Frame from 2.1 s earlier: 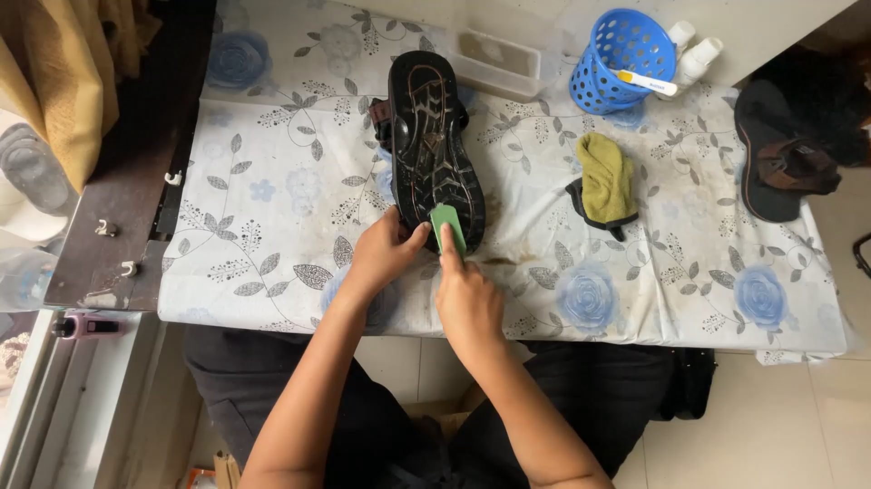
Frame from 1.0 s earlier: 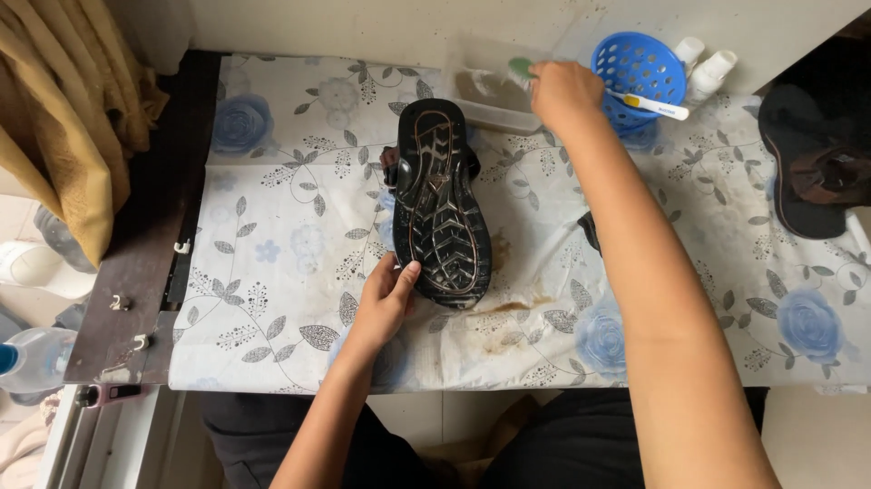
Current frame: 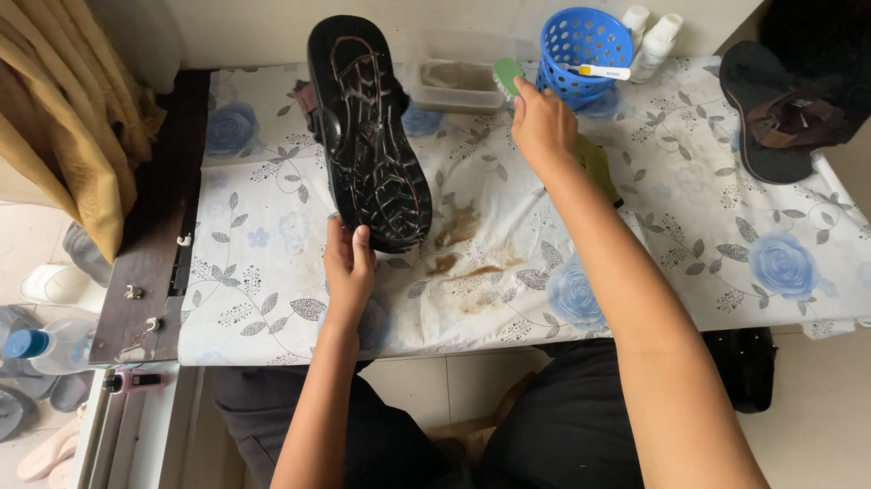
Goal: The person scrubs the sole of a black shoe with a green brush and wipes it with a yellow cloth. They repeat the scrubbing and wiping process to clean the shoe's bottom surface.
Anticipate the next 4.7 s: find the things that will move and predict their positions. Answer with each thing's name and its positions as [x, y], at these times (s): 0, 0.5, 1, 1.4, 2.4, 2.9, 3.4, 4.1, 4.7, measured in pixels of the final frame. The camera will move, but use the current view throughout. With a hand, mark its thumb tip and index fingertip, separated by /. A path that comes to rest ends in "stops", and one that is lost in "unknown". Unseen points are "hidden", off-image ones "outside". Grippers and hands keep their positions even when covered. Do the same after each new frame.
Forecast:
black sandal with patterned tread: [367, 136] [347, 163] [380, 197] [388, 202] [385, 206] stops
green scrub brush: [510, 80] [508, 78] [504, 115] [438, 240] [435, 229] [448, 267] [405, 185] [393, 177] [404, 177]
left hand: [361, 226]/[360, 237] [338, 226]/[342, 233] [360, 265]/[367, 260] [399, 260]/[382, 275] [395, 262]/[380, 270] [393, 265]/[379, 268] stops
right hand: [519, 99]/[518, 80] [519, 103]/[519, 79] [518, 144]/[511, 116] [459, 274]/[448, 243] [443, 262]/[438, 240] [457, 302]/[450, 281] [415, 208]/[411, 194] [401, 201]/[398, 185] [409, 203]/[406, 187]

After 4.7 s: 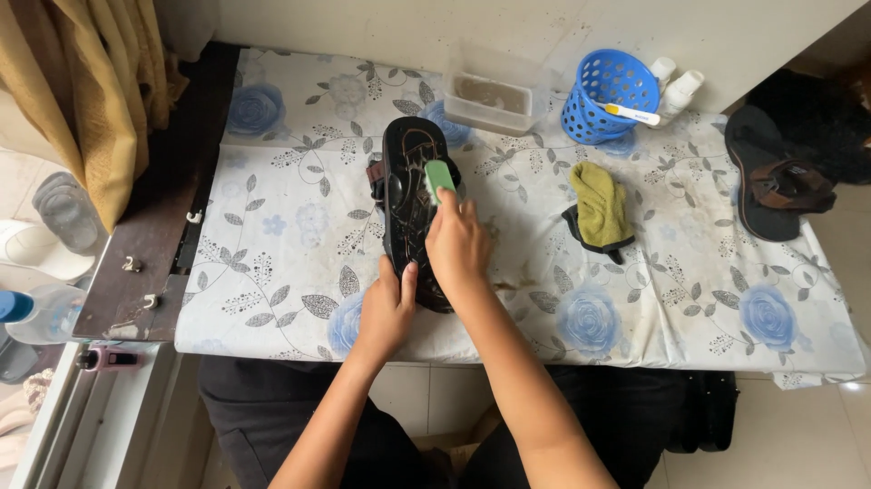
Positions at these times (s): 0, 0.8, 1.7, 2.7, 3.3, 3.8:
green scrub brush: [441, 183] [448, 176] [451, 216] [440, 263] [428, 248] [433, 179]
right hand: [442, 209]/[440, 193] [451, 208]/[451, 187] [456, 249]/[455, 225] [444, 302]/[442, 270] [435, 287]/[428, 261] [435, 210]/[435, 186]

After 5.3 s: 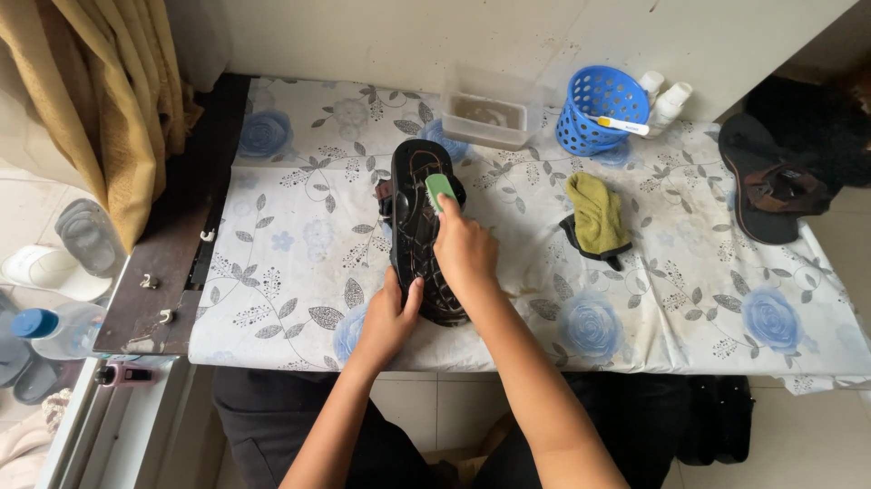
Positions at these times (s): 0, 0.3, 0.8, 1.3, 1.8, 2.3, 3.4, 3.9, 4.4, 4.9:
green scrub brush: [441, 194] [463, 270] [436, 195] [455, 291] [456, 259] [436, 228] [447, 249] [443, 220] [474, 303] [463, 227]
right hand: [445, 216]/[443, 199] [470, 307]/[465, 279] [438, 217]/[436, 199] [461, 328]/[453, 298] [463, 289]/[458, 263] [439, 244]/[435, 226] [449, 279]/[450, 257] [447, 240]/[443, 222] [476, 339]/[479, 314] [470, 252]/[466, 234]

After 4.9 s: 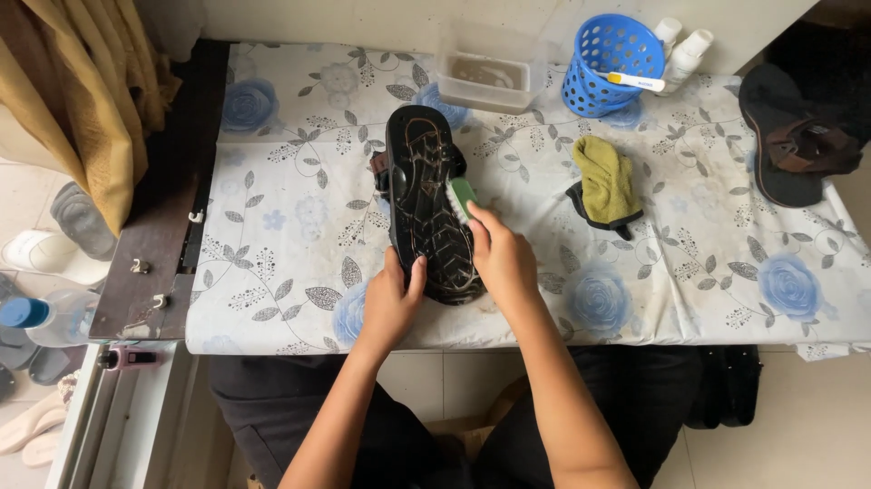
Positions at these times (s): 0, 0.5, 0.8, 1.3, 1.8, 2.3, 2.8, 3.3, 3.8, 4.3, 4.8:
green scrub brush: [463, 200] [456, 168] [479, 223] [454, 181] [509, 77] [494, 77] [514, 77] [441, 144] [402, 174] [416, 167] [414, 185]
right hand: [471, 227]/[467, 207] [463, 189]/[458, 170] [490, 254]/[483, 229] [459, 209]/[453, 184] [520, 84]/[514, 79] [510, 77]/[497, 85] [525, 93]/[525, 80] [468, 183]/[450, 153] [416, 200]/[410, 188] [425, 194]/[424, 176] [424, 218]/[419, 197]

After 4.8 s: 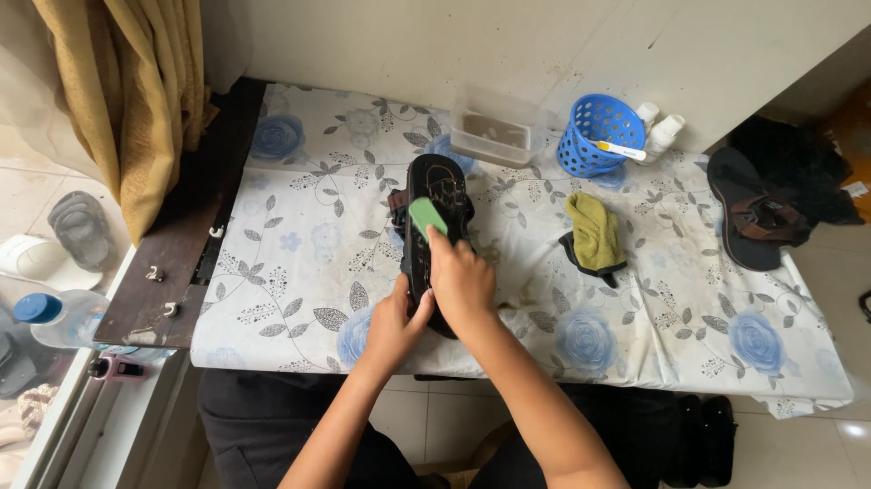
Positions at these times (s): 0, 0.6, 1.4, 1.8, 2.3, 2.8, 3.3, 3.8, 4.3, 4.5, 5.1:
green scrub brush: [427, 219] [429, 217] [421, 209] [427, 238] [439, 275] [435, 220] [420, 197] [426, 239] [425, 253] [419, 211] [445, 291]
right hand: [435, 249]/[431, 230] [438, 245]/[432, 227] [432, 236]/[422, 220] [436, 267]/[429, 247] [451, 308]/[438, 289] [438, 248]/[432, 226] [424, 219]/[417, 207] [437, 285]/[428, 250] [437, 288]/[420, 266] [430, 243]/[416, 221] [453, 328]/[445, 301]

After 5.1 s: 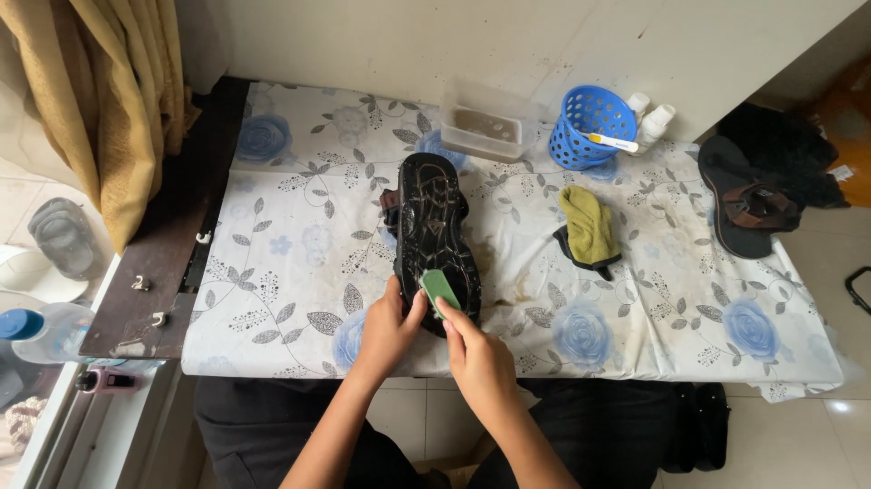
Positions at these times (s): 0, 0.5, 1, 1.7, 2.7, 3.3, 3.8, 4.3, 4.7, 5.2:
green scrub brush: [440, 292] [437, 184] [442, 253] [441, 286] [419, 178] [434, 259] [458, 238] [459, 198] [474, 257] [446, 206]
right hand: [449, 329]/[440, 302] [438, 210]/[436, 192] [448, 281]/[439, 256] [447, 320]/[440, 287] [421, 203]/[417, 183] [438, 292]/[430, 264] [465, 265]/[453, 242] [465, 220]/[456, 197] [482, 288]/[471, 258] [446, 243]/[445, 212]

